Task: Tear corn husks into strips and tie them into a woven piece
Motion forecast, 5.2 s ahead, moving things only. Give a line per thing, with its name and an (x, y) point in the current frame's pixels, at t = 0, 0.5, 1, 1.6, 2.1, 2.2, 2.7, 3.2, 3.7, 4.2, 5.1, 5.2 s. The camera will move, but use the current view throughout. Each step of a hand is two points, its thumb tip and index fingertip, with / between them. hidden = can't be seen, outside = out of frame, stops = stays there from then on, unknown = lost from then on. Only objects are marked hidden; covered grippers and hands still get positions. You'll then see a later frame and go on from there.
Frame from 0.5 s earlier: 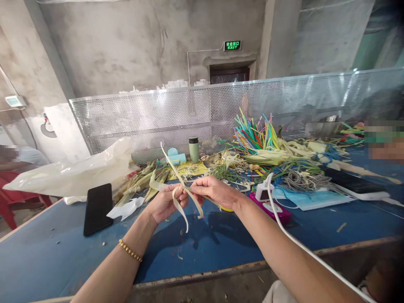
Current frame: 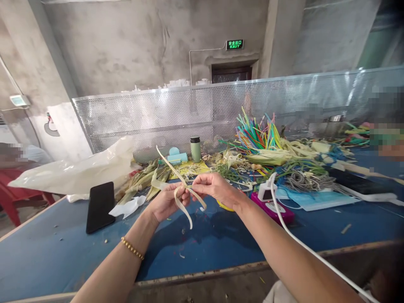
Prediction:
pale corn husk strips: (185, 189) (186, 197) (182, 192) (187, 201) (190, 195) (191, 194) (194, 193) (192, 187) (188, 184) (178, 179) (189, 187) (191, 188)
left hand: (187, 188)/(186, 196) (190, 199)/(190, 199) (186, 189)/(187, 193) (191, 196)/(189, 202) (191, 193)/(188, 195) (193, 194)/(189, 198) (195, 194)/(197, 195) (186, 187)/(192, 187) (190, 187)/(193, 186) (185, 181)/(185, 184) (194, 189)/(192, 196) (195, 190)/(194, 196)
right hand: (191, 188)/(193, 191) (191, 189)/(195, 191) (196, 182)/(195, 187) (196, 180)/(195, 185) (190, 186)/(196, 194) (188, 187)/(193, 192) (192, 185)/(195, 187) (193, 181)/(198, 185) (192, 181)/(194, 185) (200, 175)/(204, 179) (195, 180)/(196, 188) (194, 184)/(196, 196)

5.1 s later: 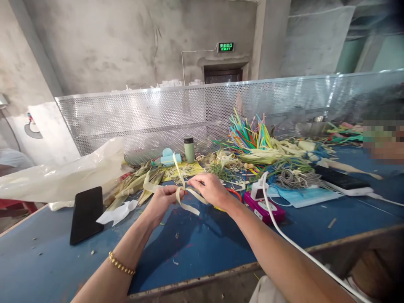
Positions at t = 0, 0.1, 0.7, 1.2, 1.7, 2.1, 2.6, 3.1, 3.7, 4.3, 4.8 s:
right hand: (188, 182)/(189, 190) (187, 186)/(190, 198) (185, 189)/(188, 197) (187, 188)/(183, 187) (189, 176)/(189, 186) (185, 181)/(189, 190) (187, 179)/(188, 180) (189, 184)/(190, 189) (188, 184)/(186, 187) (186, 188)/(189, 195) (189, 186)/(188, 190)

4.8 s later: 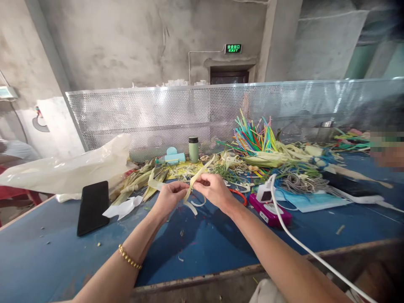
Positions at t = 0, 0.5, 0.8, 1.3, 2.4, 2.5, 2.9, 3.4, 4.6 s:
left hand: (192, 190)/(191, 190) (192, 193)/(187, 198) (187, 194)/(183, 198) (190, 188)/(186, 191) (192, 188)/(190, 194) (195, 190)/(191, 196) (198, 194)/(198, 198) (197, 195)/(198, 198) (190, 186)/(187, 191)
right hand: (195, 184)/(195, 189) (193, 185)/(195, 189) (187, 189)/(190, 194) (198, 174)/(194, 180) (196, 177)/(197, 183) (192, 185)/(189, 186) (193, 180)/(197, 191) (193, 179)/(199, 189) (196, 175)/(198, 185)

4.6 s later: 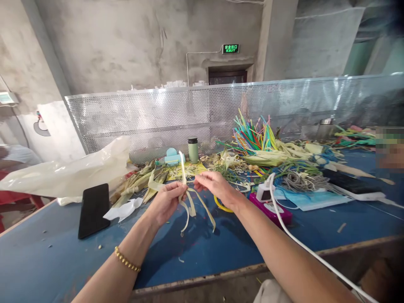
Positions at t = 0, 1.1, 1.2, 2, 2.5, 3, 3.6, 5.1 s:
pale corn husk strips: (186, 189) (184, 187) (185, 186) (187, 186) (187, 190) (185, 184) (185, 186) (160, 173)
left hand: (188, 187)/(186, 192) (187, 186)/(185, 188) (187, 187)/(185, 187) (192, 188)/(190, 191) (194, 190)/(192, 191) (189, 184)/(190, 192) (190, 187)/(191, 190) (168, 175)/(168, 173)
right hand: (194, 176)/(197, 186) (196, 177)/(197, 180) (195, 176)/(199, 186) (190, 190)/(192, 193) (189, 188)/(194, 195) (186, 185)/(189, 194) (189, 183)/(193, 192) (184, 251)/(183, 254)

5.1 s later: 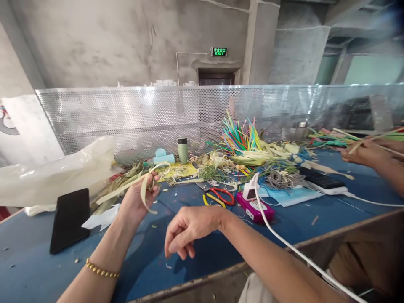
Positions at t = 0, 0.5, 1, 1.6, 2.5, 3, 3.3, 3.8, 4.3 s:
pale corn husk strips: (148, 175) (157, 177) (159, 179) (172, 190) (178, 195) (177, 194) (178, 194) (179, 198) (180, 198)
left hand: (156, 177)/(156, 174) (164, 178)/(165, 179) (164, 179)/(165, 179) (181, 192)/(179, 195) (180, 189)/(181, 201) (182, 191)/(186, 200) (182, 192)/(183, 203) (182, 192)/(180, 203) (175, 182)/(184, 193)
right hand: (171, 256)/(171, 258) (208, 141)/(207, 142) (200, 161)/(199, 163) (179, 170)/(176, 173) (170, 180)/(179, 188) (173, 178)/(181, 188) (175, 177)/(181, 184) (174, 179)/(179, 183) (174, 173)/(179, 177)

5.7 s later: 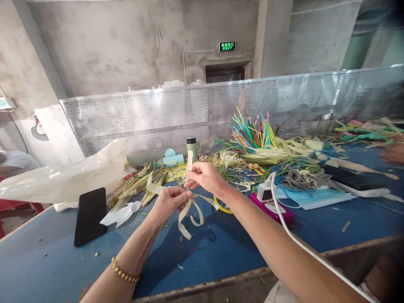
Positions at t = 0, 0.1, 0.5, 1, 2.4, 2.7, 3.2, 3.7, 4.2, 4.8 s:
pale corn husk strips: (190, 195) (188, 195) (184, 192) (180, 187) (179, 189) (177, 187) (175, 187) (170, 182) (167, 182) (161, 186)
left hand: (195, 191)/(189, 201) (194, 191)/(188, 202) (190, 187)/(185, 199) (185, 182)/(187, 192) (181, 184)/(179, 187) (179, 180)/(178, 184) (177, 181)/(175, 185) (170, 176)/(166, 185) (166, 178)/(164, 181) (155, 175)/(155, 183)
right hand: (184, 173)/(189, 177) (184, 174)/(186, 178) (181, 177)/(184, 180) (182, 181)/(182, 181) (179, 183)/(176, 188) (179, 183)/(178, 190) (180, 183)/(173, 185) (180, 188)/(175, 192) (167, 196)/(174, 200) (163, 193)/(172, 187)

